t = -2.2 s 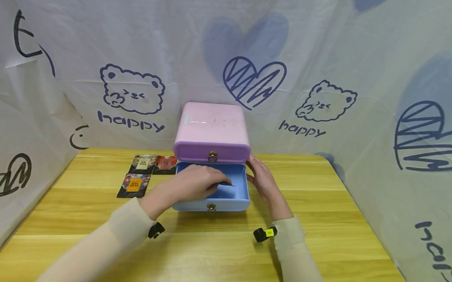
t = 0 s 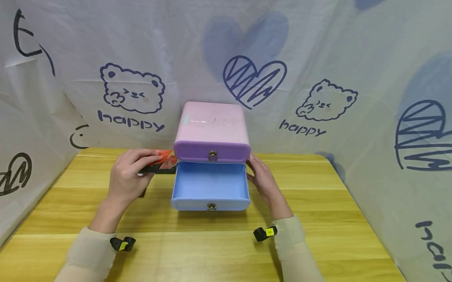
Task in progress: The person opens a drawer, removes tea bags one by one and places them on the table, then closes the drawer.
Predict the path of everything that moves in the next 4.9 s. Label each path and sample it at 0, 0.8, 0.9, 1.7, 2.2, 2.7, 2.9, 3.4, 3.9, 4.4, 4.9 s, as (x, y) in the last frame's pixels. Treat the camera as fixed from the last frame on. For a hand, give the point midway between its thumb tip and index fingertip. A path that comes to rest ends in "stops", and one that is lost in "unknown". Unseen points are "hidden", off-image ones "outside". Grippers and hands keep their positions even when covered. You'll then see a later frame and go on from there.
red and black tea bag: (157, 161) (158, 163) (160, 167) (162, 182) (163, 186) (163, 187) (164, 187) (164, 185) (164, 185) (159, 184) (159, 184)
left hand: (161, 161) (161, 167) (163, 169) (166, 180) (167, 185) (171, 189) (170, 188) (170, 186) (170, 186) (169, 182) (165, 169)

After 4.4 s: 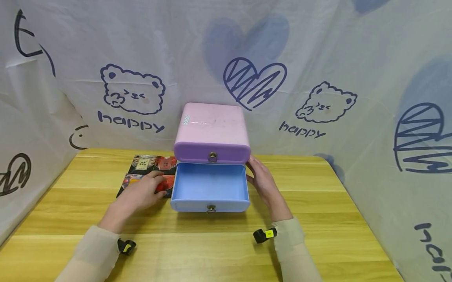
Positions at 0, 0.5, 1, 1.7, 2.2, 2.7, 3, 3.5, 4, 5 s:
left hand: (169, 183) (165, 170) (170, 171) (194, 188) (211, 210) (219, 222) (219, 218) (216, 216) (213, 213) (212, 207)

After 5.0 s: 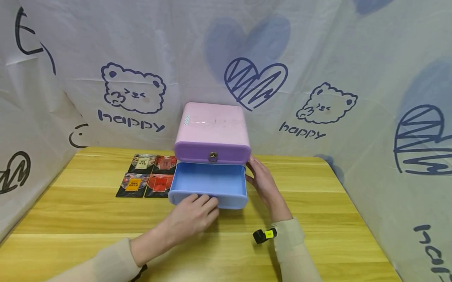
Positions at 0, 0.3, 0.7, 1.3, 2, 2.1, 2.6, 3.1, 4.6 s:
blue drawer: (209, 188) (209, 186) (209, 181) (210, 177) (210, 172) stops
purple drawer: hidden hidden hidden (220, 188) (220, 188) (220, 188) (220, 188) (220, 188) (211, 185)
left hand: (212, 207) (212, 203) (212, 197) (213, 189) (213, 182) (213, 179) (214, 176) (212, 179) (214, 193)

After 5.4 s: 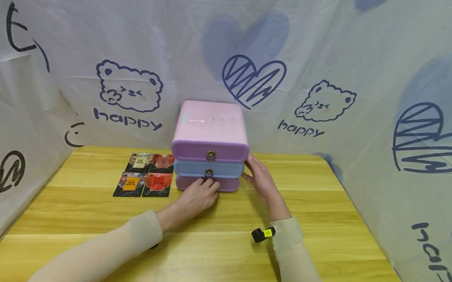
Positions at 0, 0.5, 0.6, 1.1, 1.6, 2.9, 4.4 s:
purple drawer: (208, 184) (208, 185) (208, 185) (208, 189) (207, 195) (207, 206) (207, 206)
left hand: (212, 190) (211, 190) (210, 190) (211, 195) (211, 205) (213, 230) (201, 187)

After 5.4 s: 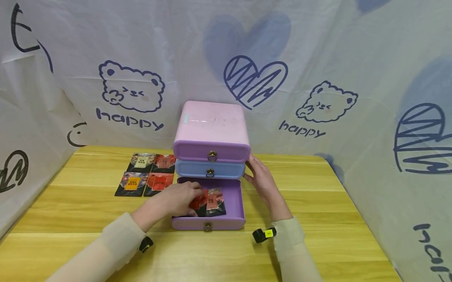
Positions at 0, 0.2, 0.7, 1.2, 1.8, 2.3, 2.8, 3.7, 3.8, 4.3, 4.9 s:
red and black tea bag: (198, 203) (198, 203) (199, 203) (199, 202) (200, 199) (200, 197) (194, 193) (172, 198) (165, 200) (144, 204) (131, 205)
left hand: (202, 203) (201, 203) (201, 203) (200, 200) (200, 194) (200, 190) (194, 190) (170, 193) (166, 194) (146, 199) (133, 202)

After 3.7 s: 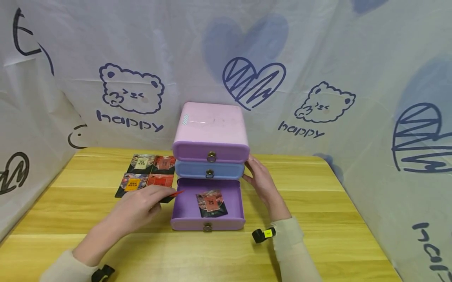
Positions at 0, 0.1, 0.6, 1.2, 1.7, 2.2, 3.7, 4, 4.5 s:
red and black tea bag: (170, 197) (164, 198) (144, 203) (131, 205) (127, 208) stops
left hand: (169, 194) (166, 195) (146, 200) (133, 203) (130, 205) (130, 213) stops

